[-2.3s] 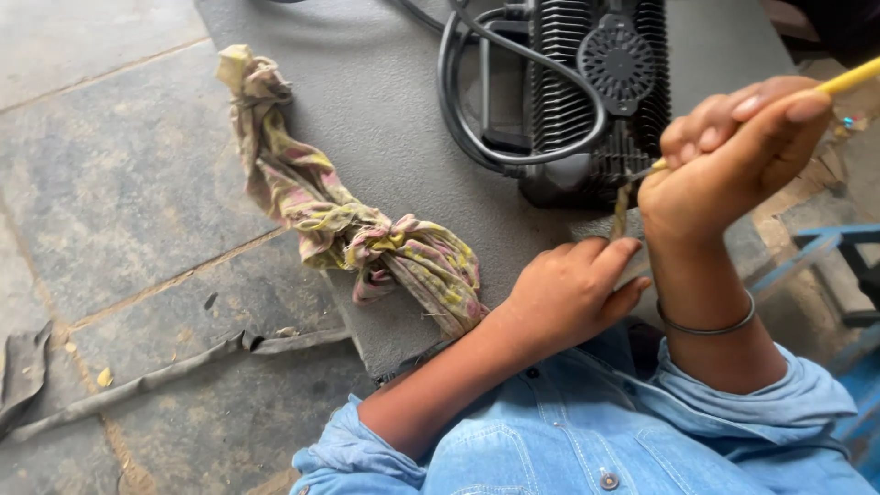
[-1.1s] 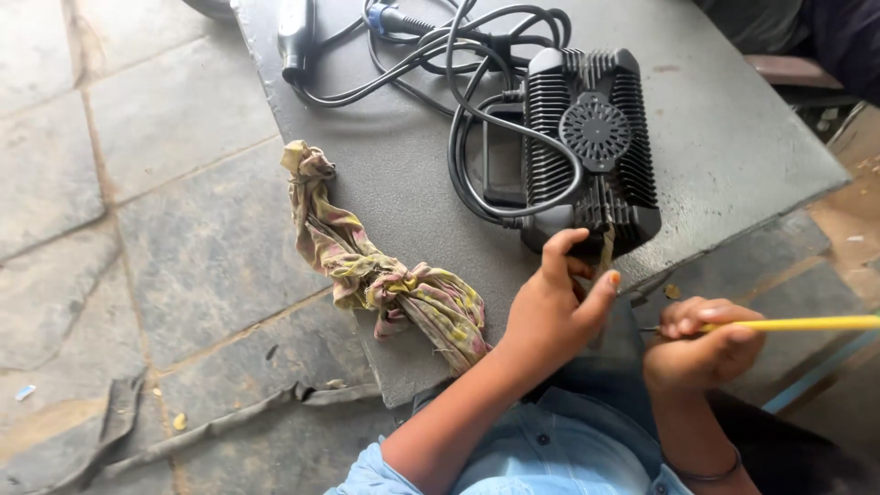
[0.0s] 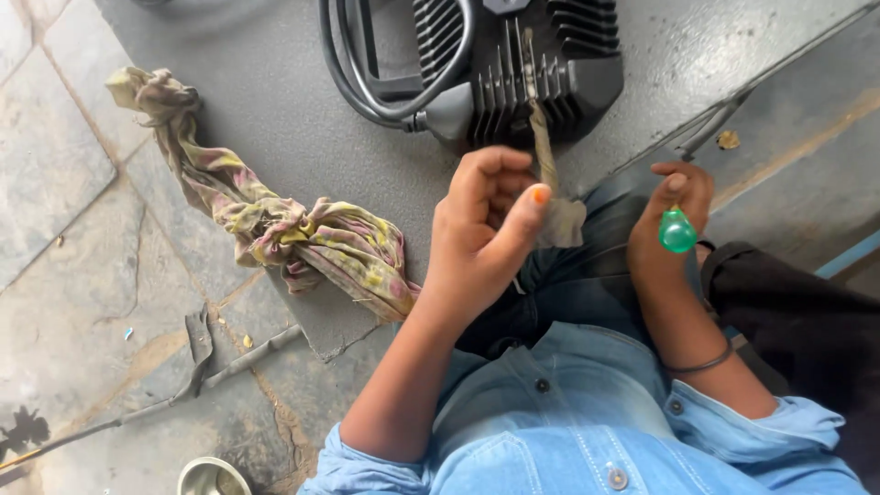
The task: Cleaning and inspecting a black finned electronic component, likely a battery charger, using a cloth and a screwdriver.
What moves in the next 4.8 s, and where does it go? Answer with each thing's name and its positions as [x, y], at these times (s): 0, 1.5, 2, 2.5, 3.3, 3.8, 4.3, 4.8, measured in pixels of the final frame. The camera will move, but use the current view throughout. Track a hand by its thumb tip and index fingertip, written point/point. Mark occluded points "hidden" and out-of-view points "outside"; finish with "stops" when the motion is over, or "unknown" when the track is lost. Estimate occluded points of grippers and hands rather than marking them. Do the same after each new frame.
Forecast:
yellow screwdriver with green handle: [675, 220] [615, 356] [640, 258] [606, 226] [621, 212] [591, 209] [570, 207] [577, 203]
knotted floral cloth: [289, 234] [294, 236] [279, 249] [222, 304] [255, 262] [274, 254] stops
left hand: [534, 190]/[520, 165] [585, 247]/[614, 239] [575, 266]/[596, 224] [516, 218]/[453, 187] [512, 191]/[469, 181] [492, 193]/[458, 139] [498, 201]/[455, 159] [491, 203]/[432, 156]
right hand: [675, 177]/[658, 170] [593, 272]/[592, 277] [638, 306]/[592, 247] [615, 267]/[605, 264] [622, 267]/[616, 259] [606, 270]/[596, 260] [583, 280]/[566, 274] [585, 278]/[570, 277]

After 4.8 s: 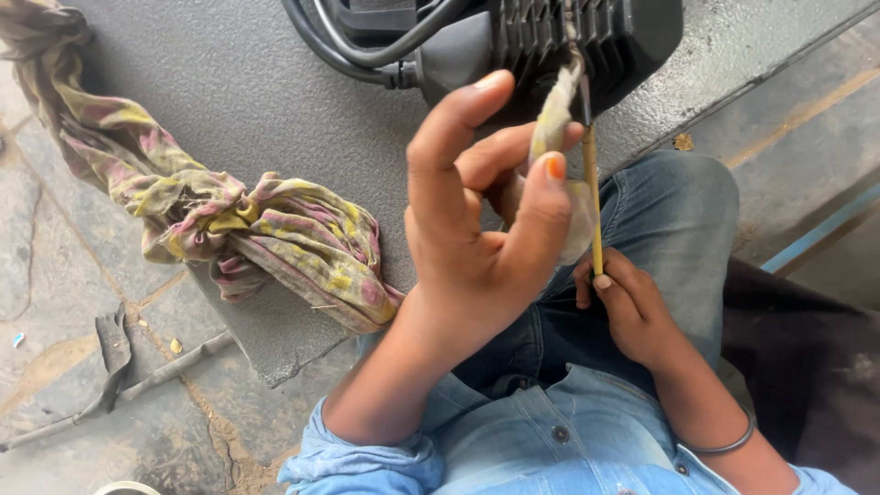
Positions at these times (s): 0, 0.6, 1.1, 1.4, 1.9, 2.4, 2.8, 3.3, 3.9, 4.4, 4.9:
yellow screwdriver with green handle: [593, 193] [597, 259] [593, 177] [566, 265] [538, 221] [551, 274] [568, 276] [560, 244] [552, 285] [525, 317] [726, 277]
knotted floral cloth: [247, 223] [214, 229] [214, 223] [197, 221] [206, 224] [218, 215] [235, 219] [216, 219] [235, 217] [251, 215] [275, 254]
left hand: [547, 173]/[478, 102] [583, 186]/[577, 151] [533, 174]/[498, 129] [521, 173]/[479, 122] [401, 118]/[408, 102] [541, 240]/[539, 210] [581, 288]/[554, 251] [566, 282]/[544, 251] [505, 119]/[470, 27] [479, 78]/[468, 66] [533, 0]/outside
right hand: [598, 276]/[580, 275] [595, 277]/[571, 276] [590, 280]/[562, 271] [565, 291]/[550, 296] [559, 298]/[546, 303] [554, 317]/[540, 326] [572, 328]/[570, 355] [578, 325]/[575, 361] [581, 410]/[563, 464] [568, 452]/outside [632, 397]/[578, 419]

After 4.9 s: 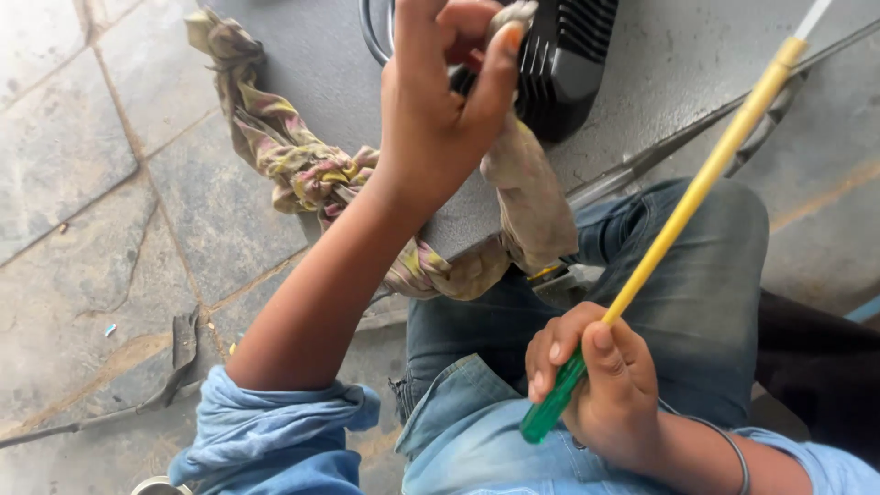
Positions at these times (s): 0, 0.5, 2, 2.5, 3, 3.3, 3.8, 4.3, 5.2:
yellow screwdriver with green handle: [674, 227] [733, 234] hidden [660, 223] [610, 238] [617, 233] [623, 224] [599, 237] [569, 228]
knotted floral cloth: [337, 186] [396, 231] hidden [222, 154] [243, 208] [269, 213] [287, 165] [428, 197] [294, 185]
left hand: [502, 28]/outside [426, 46]/[419, 16] unknown
right hand: [604, 331]/[563, 358] [630, 295]/[598, 303] [489, 257]/[489, 242] [546, 295]/[538, 300] [506, 305]/[485, 296] [521, 283]/[502, 286] [520, 286]/[523, 301] [516, 293]/[508, 300] [565, 295]/[543, 269]

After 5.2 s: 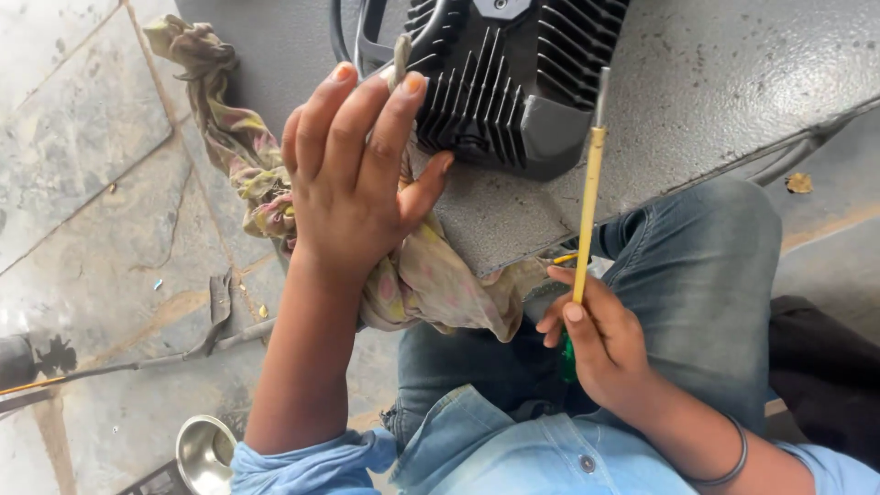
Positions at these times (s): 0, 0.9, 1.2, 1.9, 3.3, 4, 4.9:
yellow screwdriver with green handle: [586, 234] [601, 228] [617, 228] [625, 218] [658, 224] [662, 219] [585, 156]
knotted floral cloth: [275, 213] [292, 200] [290, 203] [278, 216] [267, 224] [269, 227] [244, 236]
left hand: [441, 153]/[413, 82] [442, 162]/[413, 95] [427, 171]/[410, 103] [419, 176]/[400, 112] [410, 181]/[395, 126] [409, 186]/[395, 126] [415, 174]/[366, 106]
right hand: [571, 307]/[553, 274] [579, 308]/[561, 279] [581, 306]/[563, 277] [577, 305]/[557, 280] [577, 305]/[554, 286] [584, 309]/[562, 287] [551, 212]/[620, 113]

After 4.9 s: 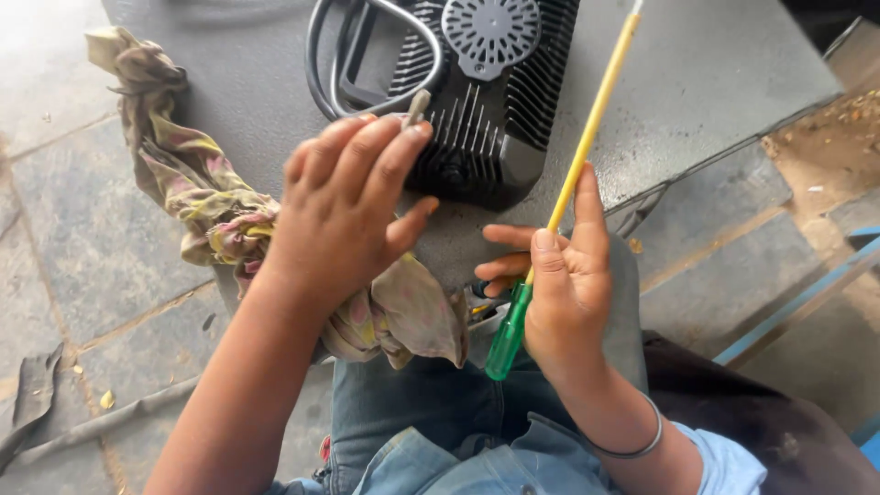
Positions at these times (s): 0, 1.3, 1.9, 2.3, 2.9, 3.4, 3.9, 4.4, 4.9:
yellow screwdriver with green handle: [567, 195] [566, 171] [602, 178] [640, 179] [680, 205] [636, 127] [649, 159] [632, 182] [654, 161]
left hand: [427, 200]/[416, 127] [436, 223]/[429, 148] [417, 182]/[420, 166] [446, 115]/[432, 69] [477, 193]/[467, 169] [502, 213]/[501, 185] [519, 249]/[528, 212] [514, 240]/[505, 211] [522, 273]/[502, 234]
right hand: [546, 234]/[585, 170] [538, 228]/[566, 160] [581, 243]/[617, 178] [589, 240]/[639, 192] [587, 242]/[593, 233] [520, 195]/[525, 191] [564, 203]/[550, 241] [533, 240]/[536, 213] [549, 227]/[540, 235]

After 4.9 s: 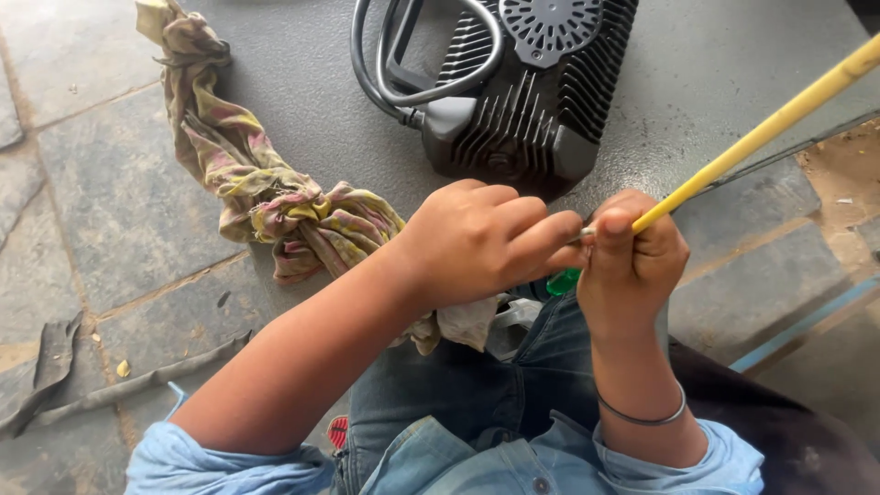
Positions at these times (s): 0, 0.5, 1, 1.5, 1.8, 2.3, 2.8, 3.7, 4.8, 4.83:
yellow screwdriver with green handle: [729, 158] [698, 145] [701, 181] [690, 181] [705, 196] [709, 181] [734, 159] outside [549, 15] [550, 15]
knotted floral cloth: [303, 220] [303, 212] [298, 213] [301, 215] [306, 215] [309, 209] [318, 215] [322, 174] [326, 189] [326, 190]
left hand: [579, 267]/[562, 225] [583, 214]/[550, 193] [576, 232]/[549, 215] [575, 238]/[552, 226] [586, 249]/[568, 219] [588, 243]/[597, 205] [582, 224]/[577, 196] [606, 221]/[611, 139] [574, 199]/[555, 105] [570, 197]/[555, 104]
right hand: [611, 221]/[594, 232] [613, 215]/[588, 207] [570, 223]/[579, 201] [586, 236]/[580, 206] [606, 222]/[603, 220] [625, 196]/[606, 234] [610, 226]/[599, 204] [725, 16]/[725, 74] [564, 51]/[600, 41] [563, 50]/[600, 39]

